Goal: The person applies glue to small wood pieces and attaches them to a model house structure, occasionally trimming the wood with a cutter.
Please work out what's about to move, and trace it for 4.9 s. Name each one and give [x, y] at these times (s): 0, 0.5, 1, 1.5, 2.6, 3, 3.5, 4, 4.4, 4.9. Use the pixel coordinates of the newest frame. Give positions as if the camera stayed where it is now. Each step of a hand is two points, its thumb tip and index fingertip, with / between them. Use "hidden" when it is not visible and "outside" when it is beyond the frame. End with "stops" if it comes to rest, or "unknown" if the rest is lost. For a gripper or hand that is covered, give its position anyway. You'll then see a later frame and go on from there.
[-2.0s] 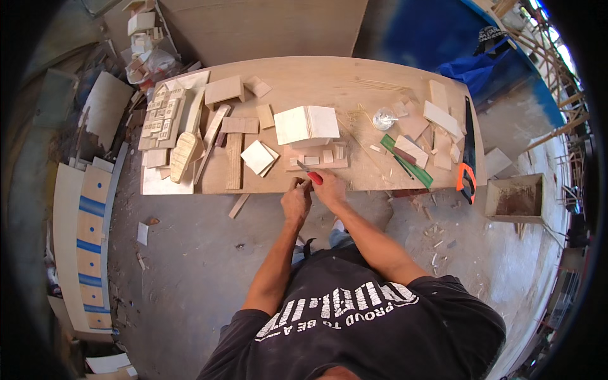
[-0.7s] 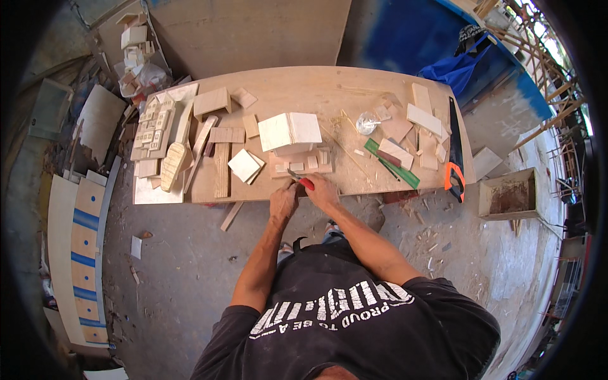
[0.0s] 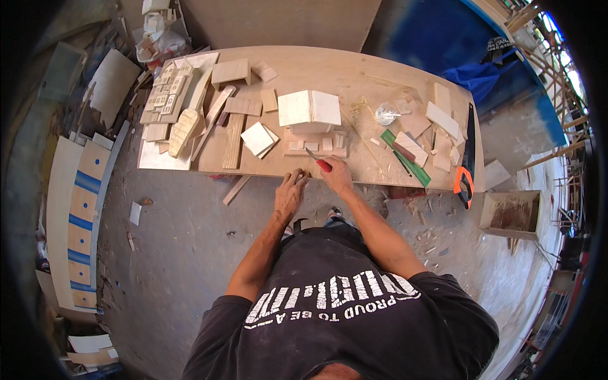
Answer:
red utility knife: [323, 164] [320, 165] [320, 166] [321, 165] [332, 189] [313, 198] [310, 194] stops
small wood piece: [302, 176] [303, 176] [307, 173] [307, 173] [309, 172] stops
right hand: [321, 168]/[323, 161] [320, 169]/[322, 163] [318, 167]/[319, 162] [318, 166]/[321, 162] [331, 171]/[325, 182] [319, 183]/[305, 196] [316, 185]/[305, 194] [313, 184]/[308, 191] [312, 184]/[306, 192] [313, 184]/[304, 195]

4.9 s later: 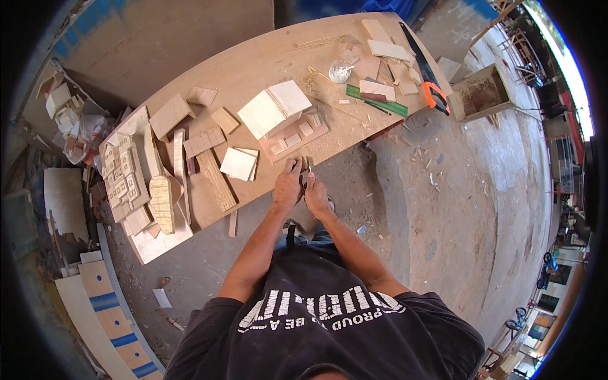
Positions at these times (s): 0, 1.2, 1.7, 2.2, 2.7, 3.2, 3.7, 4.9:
left hand: [301, 177]/[299, 159] [300, 172]/[303, 160] [299, 172]/[302, 158] [300, 168]/[300, 158] [299, 172]/[301, 160] [304, 173]/[301, 164] [302, 172]/[300, 160] [303, 164]/[303, 162]

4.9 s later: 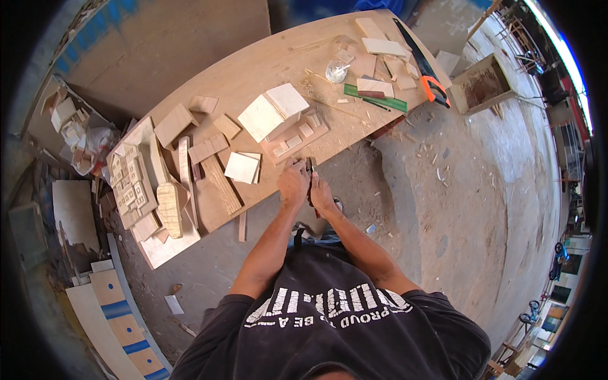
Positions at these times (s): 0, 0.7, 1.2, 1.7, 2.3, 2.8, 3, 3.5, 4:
red utility knife: [313, 185] [313, 187] [325, 159] [308, 160] [294, 162] [297, 163] [297, 162] [301, 160] [307, 186]
small wood piece: [308, 163] [308, 165] [305, 159] [284, 168] [287, 179] [287, 180] [287, 181] [291, 175] [293, 175]
left hand: [306, 165]/[306, 163] [304, 162]/[302, 160] [304, 162]/[303, 158] [287, 172]/[285, 174] [288, 182]/[286, 177] [293, 184]/[291, 174] [296, 184]/[291, 173] [294, 184]/[291, 171] [293, 188]/[290, 174]
right hand: [314, 172]/[308, 189] [314, 174]/[308, 192] [321, 159]/[323, 155] [309, 161]/[308, 155] [294, 167]/[292, 160] [294, 167]/[294, 161] [293, 167]/[294, 161] [294, 165]/[301, 161] [303, 178]/[304, 194]

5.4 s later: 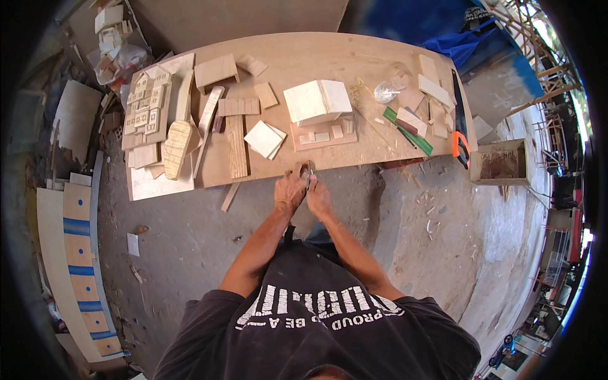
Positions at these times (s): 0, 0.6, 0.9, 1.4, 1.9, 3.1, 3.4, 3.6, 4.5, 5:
red utility knife: [312, 182] [311, 184] [311, 179] [312, 184] [331, 190] [310, 180] [311, 180] [312, 180] [304, 176] [308, 166]
left hand: [306, 180]/[303, 167] [310, 180]/[302, 174] [305, 178]/[303, 173] [304, 178]/[304, 169] [301, 163]/[303, 161] [305, 176]/[303, 167] [303, 178]/[303, 168] [305, 177]/[301, 171] [295, 175]/[296, 170] [297, 178]/[299, 171]
right hand: [312, 175]/[309, 187] [311, 176]/[311, 191] [310, 172]/[310, 186] [313, 176]/[310, 188] [334, 173]/[324, 189] [311, 172]/[310, 187] [312, 173]/[309, 188] [311, 172]/[309, 188] [305, 171]/[302, 186] [306, 163]/[303, 179]

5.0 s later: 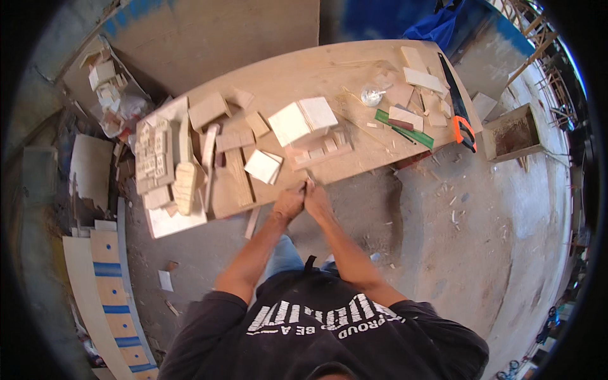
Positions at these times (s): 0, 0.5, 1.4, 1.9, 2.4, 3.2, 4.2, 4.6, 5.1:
red utility knife: [310, 184] [317, 193] [318, 193] [319, 202] [336, 207] [366, 218] [367, 134] [374, 141] [374, 141]
left hand: [302, 198]/[303, 191] [303, 190]/[302, 183] [308, 183]/[311, 181] [310, 186]/[311, 185] [308, 183]/[308, 181] [302, 185]/[298, 181] [302, 183]/[300, 180] [285, 211]/[284, 208] [275, 224]/[274, 221]
right hand: [307, 182]/[308, 197] [317, 190]/[320, 209] [318, 189]/[321, 205] [319, 195]/[318, 208] [342, 190]/[331, 207] [357, 216]/[360, 216] [366, 143]/[371, 132] [327, 182]/[324, 177] [314, 184]/[315, 181]

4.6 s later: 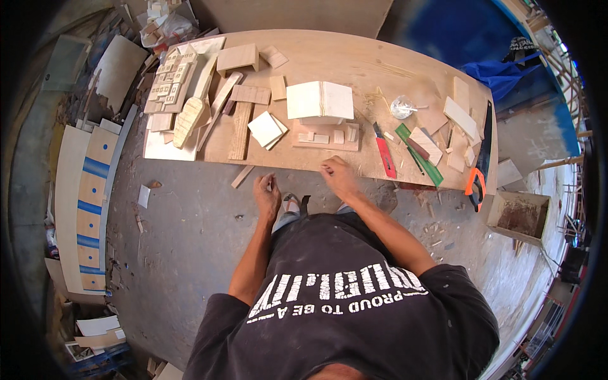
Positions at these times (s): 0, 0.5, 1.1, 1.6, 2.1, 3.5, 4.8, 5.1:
small wood piece: hidden hidden hidden [322, 169] [332, 173] [315, 184] [350, 162] [353, 170]
thin glue applicator stick: [410, 108] [410, 108] [410, 108] [410, 108] [410, 108] [410, 108] [375, 157] [376, 165]
left hand: [273, 178]/[274, 175] [259, 186]/[259, 182] [262, 184]/[263, 180] [322, 170]/[323, 163] [332, 175]/[329, 170] [319, 185]/[317, 182] [352, 165]/[350, 158] [354, 177]/[352, 167]
right hand: [323, 169]/[323, 164] [311, 166]/[312, 163] [323, 162]/[325, 160] [329, 167]/[333, 163] [338, 171]/[338, 166] [359, 162]/[359, 159] [392, 161]/[393, 154] [394, 167]/[396, 160]

